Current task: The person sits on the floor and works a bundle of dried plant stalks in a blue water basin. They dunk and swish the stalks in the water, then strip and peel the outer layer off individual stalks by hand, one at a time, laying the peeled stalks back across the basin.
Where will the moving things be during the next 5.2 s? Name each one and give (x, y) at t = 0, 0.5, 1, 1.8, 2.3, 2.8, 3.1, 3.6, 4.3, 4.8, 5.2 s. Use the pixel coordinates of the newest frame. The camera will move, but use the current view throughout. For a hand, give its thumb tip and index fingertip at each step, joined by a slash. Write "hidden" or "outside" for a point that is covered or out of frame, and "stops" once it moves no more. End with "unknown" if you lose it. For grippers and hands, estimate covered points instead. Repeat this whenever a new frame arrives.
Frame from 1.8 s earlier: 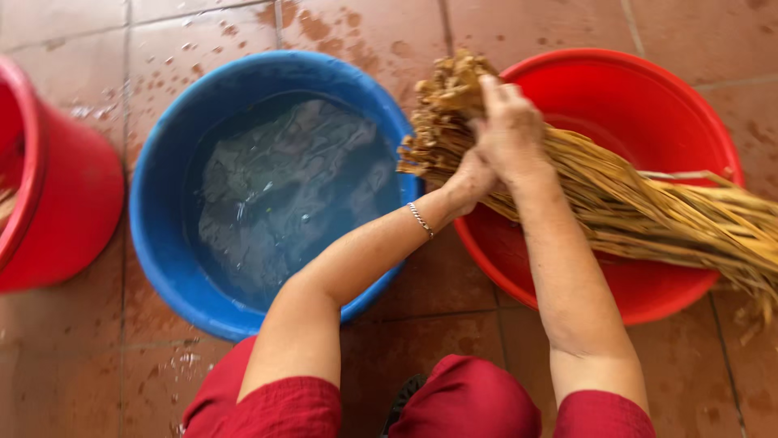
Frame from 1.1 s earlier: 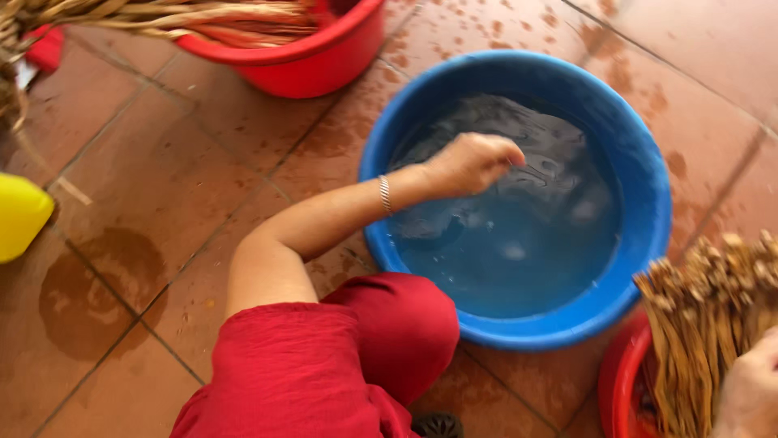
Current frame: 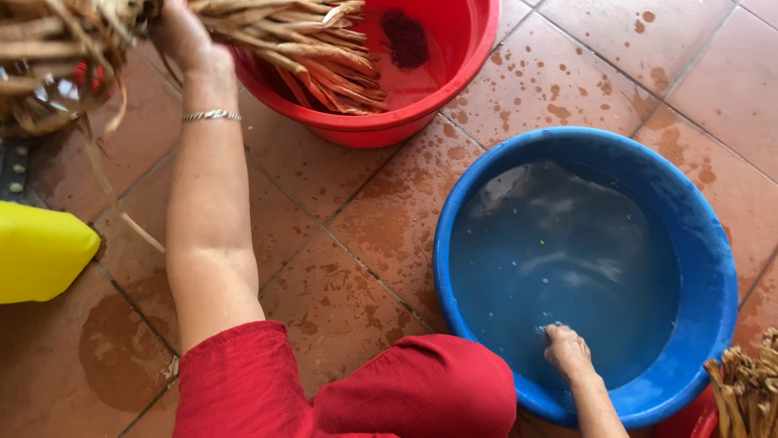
tied bundle of pale dried stalks: hidden hidden (608, 199) (479, 214) (484, 216) (468, 199) (473, 200) (483, 208) (501, 217) (492, 236) (484, 243)
right hand: (545, 337)/(541, 328) (558, 305)/(562, 304) (758, 336)/(748, 330) (695, 359)/(697, 327) (513, 345)/(569, 284) (519, 322)/(545, 283) (547, 308)/(558, 285) (549, 337)/(572, 302) (529, 352)/(544, 332) (500, 325)/(511, 316) (542, 307)/(597, 273)

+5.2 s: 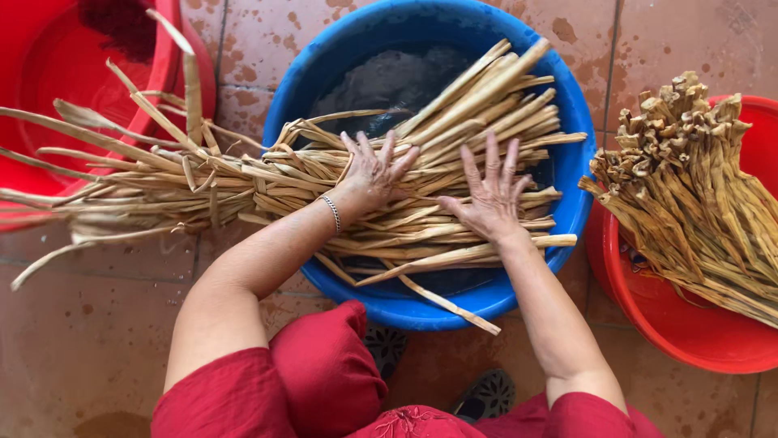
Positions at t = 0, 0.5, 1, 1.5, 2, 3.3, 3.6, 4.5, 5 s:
tied bundle of pale dried stalks: (353, 183) (342, 173) (347, 154) (345, 146) (351, 144) (459, 155) (462, 149) (454, 165) (455, 164)
left hand: (408, 198)/(418, 147) (403, 149)/(410, 128) (400, 142)/(399, 108) (282, 221)/(283, 218) (208, 100)/(119, 80) (427, 186)/(429, 159) (432, 167)/(422, 147) (427, 185)/(433, 173) (427, 189)/(431, 180)
right hand: (437, 205)/(458, 144) (418, 180)/(439, 123) (411, 207)/(421, 162) (385, 243)/(381, 174) (388, 240)/(386, 174) (531, 162)/(511, 140) (498, 211)/(491, 178) (477, 187)/(496, 161) (458, 192)/(468, 167)

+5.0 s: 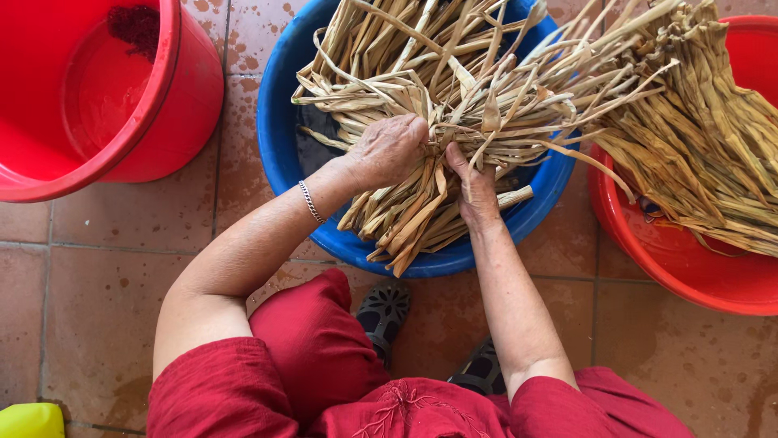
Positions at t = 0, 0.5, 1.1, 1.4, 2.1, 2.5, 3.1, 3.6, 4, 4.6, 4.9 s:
tied bundle of pale dried stalks: (444, 122) (439, 123) (438, 116) (438, 116) (426, 123) (428, 122) (428, 121) (432, 116) stops
left hand: (417, 148)/(420, 138) (413, 126)/(423, 121) (436, 130)/(424, 122) (422, 137)/(423, 130) (400, 148)/(405, 133) (412, 121)/(411, 118) (413, 122)/(408, 126) (406, 149)/(410, 127) (404, 139)/(397, 132) (414, 129)/(415, 115) (402, 147)/(394, 130)
right hand: (448, 150)/(460, 127) (435, 165)/(437, 142) (462, 124)/(463, 111) (475, 121)/(463, 116) (428, 161)/(441, 119) (413, 165)/(431, 133) (414, 161)/(430, 129) (424, 160)/(436, 127) (394, 158)/(416, 130) (405, 155)/(424, 127) (409, 152)/(429, 125)

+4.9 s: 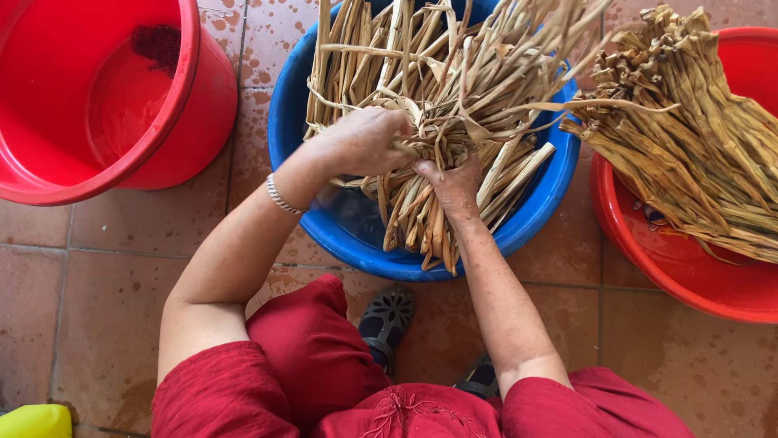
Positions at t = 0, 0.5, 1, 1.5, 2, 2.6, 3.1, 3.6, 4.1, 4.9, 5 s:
tied bundle of pale dried stalks: (440, 122) (430, 124) (430, 128) (431, 131) (427, 130) (425, 133) (423, 135) (421, 136) (424, 132) (341, 133) (344, 138)
left hand: (408, 156)/(401, 141) (375, 159)/(364, 166) (417, 226)/(407, 211) (381, 161)/(375, 152) (405, 189)/(399, 164) (410, 183)/(399, 183) (380, 114)/(374, 118) (343, 107)/(346, 90) (343, 197)/(344, 178) (267, 108)/(249, 89) (266, 113)/(244, 93)
right hand: (415, 162)/(434, 136) (414, 159)/(430, 137) (413, 162)/(430, 139) (425, 158)/(435, 138) (422, 161)/(434, 140) (428, 164)/(434, 147) (420, 169)/(428, 144) (414, 172)/(423, 149) (432, 158)/(441, 138) (317, 221)/(330, 148) (338, 208)/(352, 143)

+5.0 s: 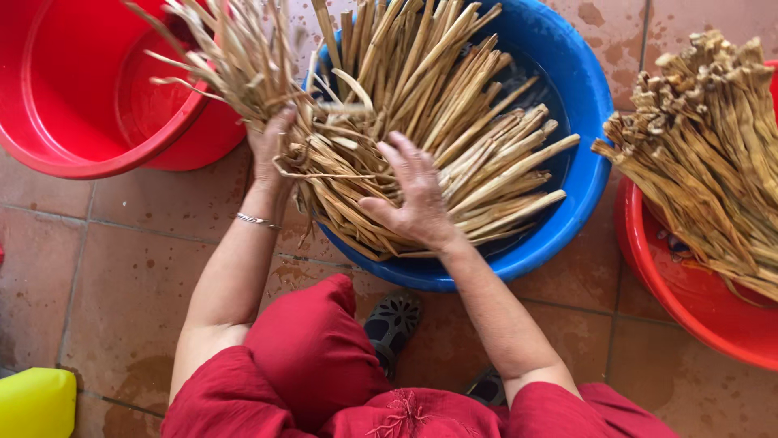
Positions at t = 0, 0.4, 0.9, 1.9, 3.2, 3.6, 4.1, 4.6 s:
tied bundle of pale dried stalks: (371, 140) (441, 162) (453, 167) (458, 179) (368, 143) (360, 129) (358, 134) (356, 138)
left hand: (295, 107)/(275, 85) (388, 127)/(346, 110) (396, 116)/(384, 121) (413, 152)/(414, 104) (175, 51)/(190, 26) (179, 78)/(196, 55) (223, 173)/(261, 171) (268, 189)/(254, 187)
right hand: (360, 210)/(380, 146) (419, 213)/(432, 151) (410, 184)/(431, 137) (429, 183)/(417, 116) (445, 224)/(415, 183) (426, 169)/(409, 149) (444, 223)/(439, 166) (587, 294)/(596, 282)

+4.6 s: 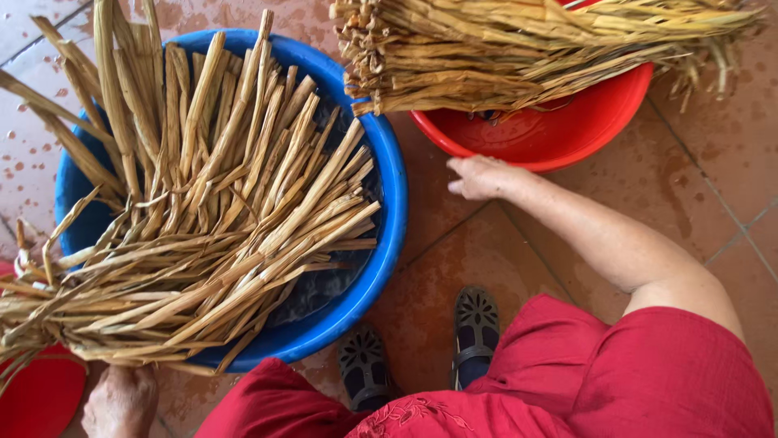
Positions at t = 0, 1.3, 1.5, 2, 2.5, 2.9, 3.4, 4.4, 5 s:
tied bundle of pale dried stalks: (182, 237) (188, 216) (177, 230) (173, 224) stops
single thick dried stalk: hidden hidden (318, 176) (325, 173) (302, 153) (254, 183) (322, 192) (310, 188) (308, 207)
left hand: (144, 354)/(132, 364) (304, 231)/(300, 205) (303, 225)/(303, 186) (327, 174)/(328, 167) (304, 177)/(292, 164) (278, 184)/(275, 166) (324, 198)/(326, 207) (302, 195)/(298, 197) (313, 220)/(301, 189)
right hand: (447, 187)/(447, 171) (328, 168)/(323, 167) (337, 156)/(338, 158) (328, 141)/(321, 124) (327, 99)/(323, 81) (352, 167)/(340, 161) (344, 154)/(343, 155) (324, 182)/(327, 180) (311, 199)/(311, 193)

